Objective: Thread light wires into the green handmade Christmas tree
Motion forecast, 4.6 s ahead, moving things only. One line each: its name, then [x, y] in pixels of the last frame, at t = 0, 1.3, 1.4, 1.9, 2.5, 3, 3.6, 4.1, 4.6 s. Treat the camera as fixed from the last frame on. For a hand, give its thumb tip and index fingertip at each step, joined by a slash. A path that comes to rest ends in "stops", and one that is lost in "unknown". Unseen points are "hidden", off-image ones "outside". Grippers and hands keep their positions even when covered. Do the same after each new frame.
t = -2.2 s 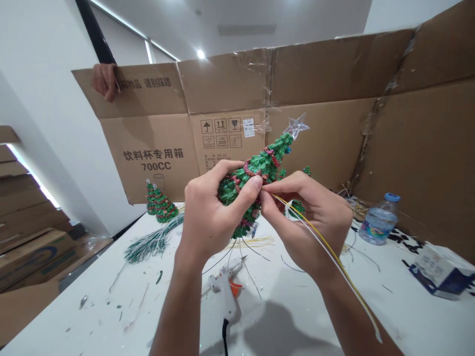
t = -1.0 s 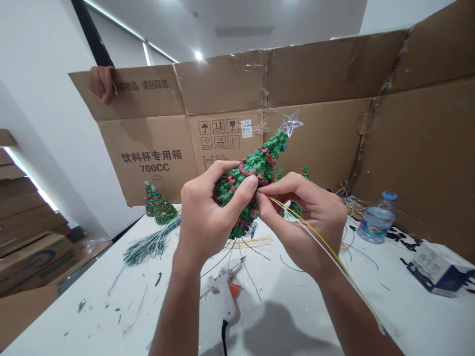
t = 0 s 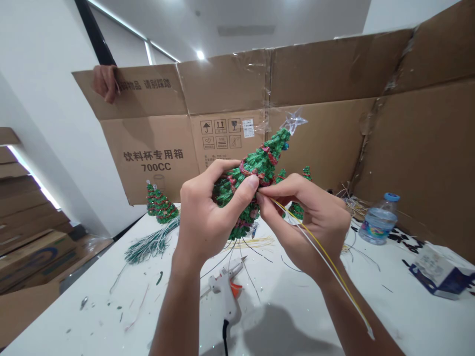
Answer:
yellow and white LED wire pair: [320, 249] [326, 256] [310, 262] [308, 258] [344, 222] [327, 223] [335, 211] [329, 219] [327, 222]
right hand: [263, 195]/[260, 201] [260, 199]/[258, 198] [259, 198]/[256, 196] [259, 196]/[253, 193] [266, 190]/[267, 185] [260, 193]/[270, 192] [267, 191]/[271, 192] [263, 194]/[268, 198] [262, 192]/[269, 198]

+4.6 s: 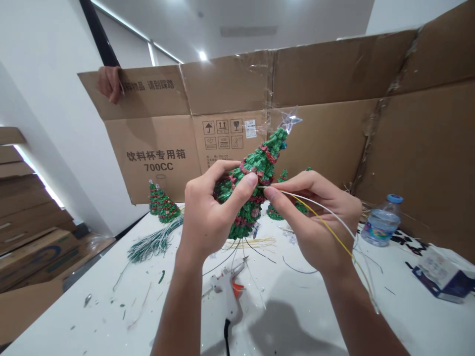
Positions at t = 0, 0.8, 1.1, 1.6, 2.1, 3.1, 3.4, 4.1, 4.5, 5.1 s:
yellow and white LED wire pair: [332, 222] [339, 226] [331, 232] [333, 240] [354, 227] [333, 194] [311, 190] [301, 183] [294, 187] [291, 188]
right hand: [267, 192]/[273, 198] [263, 198]/[275, 192] [262, 197]/[267, 193] [262, 196]/[270, 194] [266, 194]/[269, 191] [273, 190]/[276, 185] [268, 190]/[271, 186] [273, 189]/[278, 189] [269, 192]/[273, 195] [268, 191]/[270, 196]

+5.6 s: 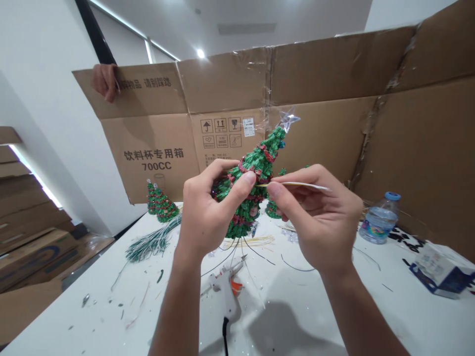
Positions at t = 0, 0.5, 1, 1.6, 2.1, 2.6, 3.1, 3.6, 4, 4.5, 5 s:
yellow and white LED wire pair: [292, 183] [300, 198] [286, 192] [298, 186] [327, 197] [335, 191] [342, 194] [340, 192] [335, 192] [312, 198] [306, 212]
right hand: [269, 188]/[273, 189] [275, 199]/[285, 201] [266, 191]/[271, 199] [276, 187]/[281, 195] [301, 185]/[304, 197] [305, 190]/[315, 197] [300, 184]/[297, 196] [285, 189]/[298, 183] [271, 187]/[278, 188] [264, 193]/[269, 193] [258, 196]/[261, 192]

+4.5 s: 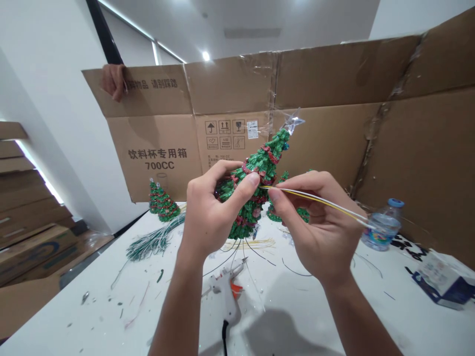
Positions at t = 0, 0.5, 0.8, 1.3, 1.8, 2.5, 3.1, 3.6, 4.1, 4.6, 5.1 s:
green Christmas tree with red garland and clear star: [254, 178] [254, 178] [256, 178] [255, 176] [255, 176] [256, 176] [253, 177] [253, 177] [260, 179] [285, 183] [287, 184]
yellow and white LED wire pair: [321, 201] [315, 214] [330, 196] [311, 193] [296, 195] [285, 194] [289, 191] [279, 194] [329, 172] stops
left hand: [259, 175]/[254, 174] [259, 174]/[254, 175] [262, 175]/[255, 175] [260, 174]/[254, 175] [261, 174]/[255, 175] [260, 176]/[254, 175] [256, 172]/[252, 174] [257, 174]/[253, 175] [267, 173]/[258, 175] [253, 161]/[258, 171] [276, 194]/[290, 187]
right hand: [272, 195]/[277, 194] [266, 197]/[270, 193] [272, 192]/[278, 194] [274, 194]/[283, 196] [273, 193]/[277, 197] [270, 192]/[271, 195] [279, 191]/[287, 192] [264, 193]/[271, 194] [260, 188]/[251, 178] [303, 168]/[283, 171] [304, 174]/[290, 173]

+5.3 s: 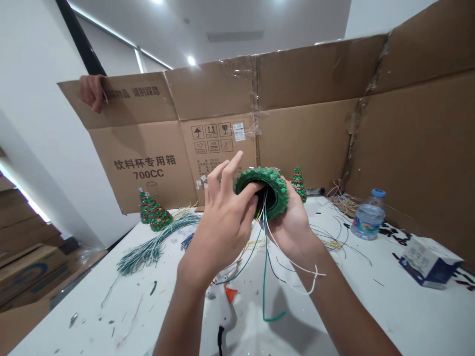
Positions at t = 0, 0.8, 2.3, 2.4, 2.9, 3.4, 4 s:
green Christmas tree with red garland and clear star: [265, 188] [266, 186] [271, 186] [271, 186] [272, 183] [276, 182] [277, 180]
yellow and white LED wire pair: [298, 174] [298, 174] [298, 174] [298, 174] [298, 174] [298, 174] [311, 167]
left hand: [253, 199]/[266, 191] [250, 197]/[259, 198] [257, 202]/[266, 194] [256, 202]/[264, 194] [251, 195]/[257, 197] [261, 192]/[267, 195] [262, 197]/[258, 210]
right hand: [280, 173]/[269, 175] [283, 170]/[262, 171] [290, 173]/[275, 173] [290, 172]/[273, 172] [291, 169]/[274, 170] [298, 168]/[278, 170] [298, 165]/[278, 165]

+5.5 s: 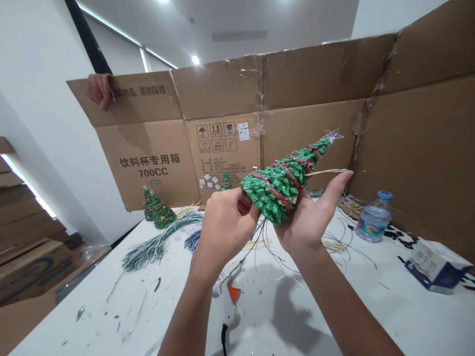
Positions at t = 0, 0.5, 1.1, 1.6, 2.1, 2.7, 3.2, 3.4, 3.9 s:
yellow and white LED wire pair: [325, 171] [320, 173] [307, 173] [307, 174] [306, 176] [305, 175] [305, 174] [307, 172] [310, 173]
left hand: [257, 205]/[254, 217] [252, 205]/[252, 210] [252, 203]/[252, 210] [258, 205]/[260, 209] [260, 202]/[264, 206] [262, 203]/[258, 219] [259, 213]/[260, 227] [260, 214]/[262, 230] [258, 206]/[258, 218]
right hand: [348, 171]/[290, 164] [350, 168]/[286, 168] [315, 165]/[279, 164] [316, 164]/[284, 163] [314, 163]/[282, 164] [310, 164]/[281, 166] [313, 164]/[283, 164] [318, 162]/[288, 163] [318, 163]/[289, 162]

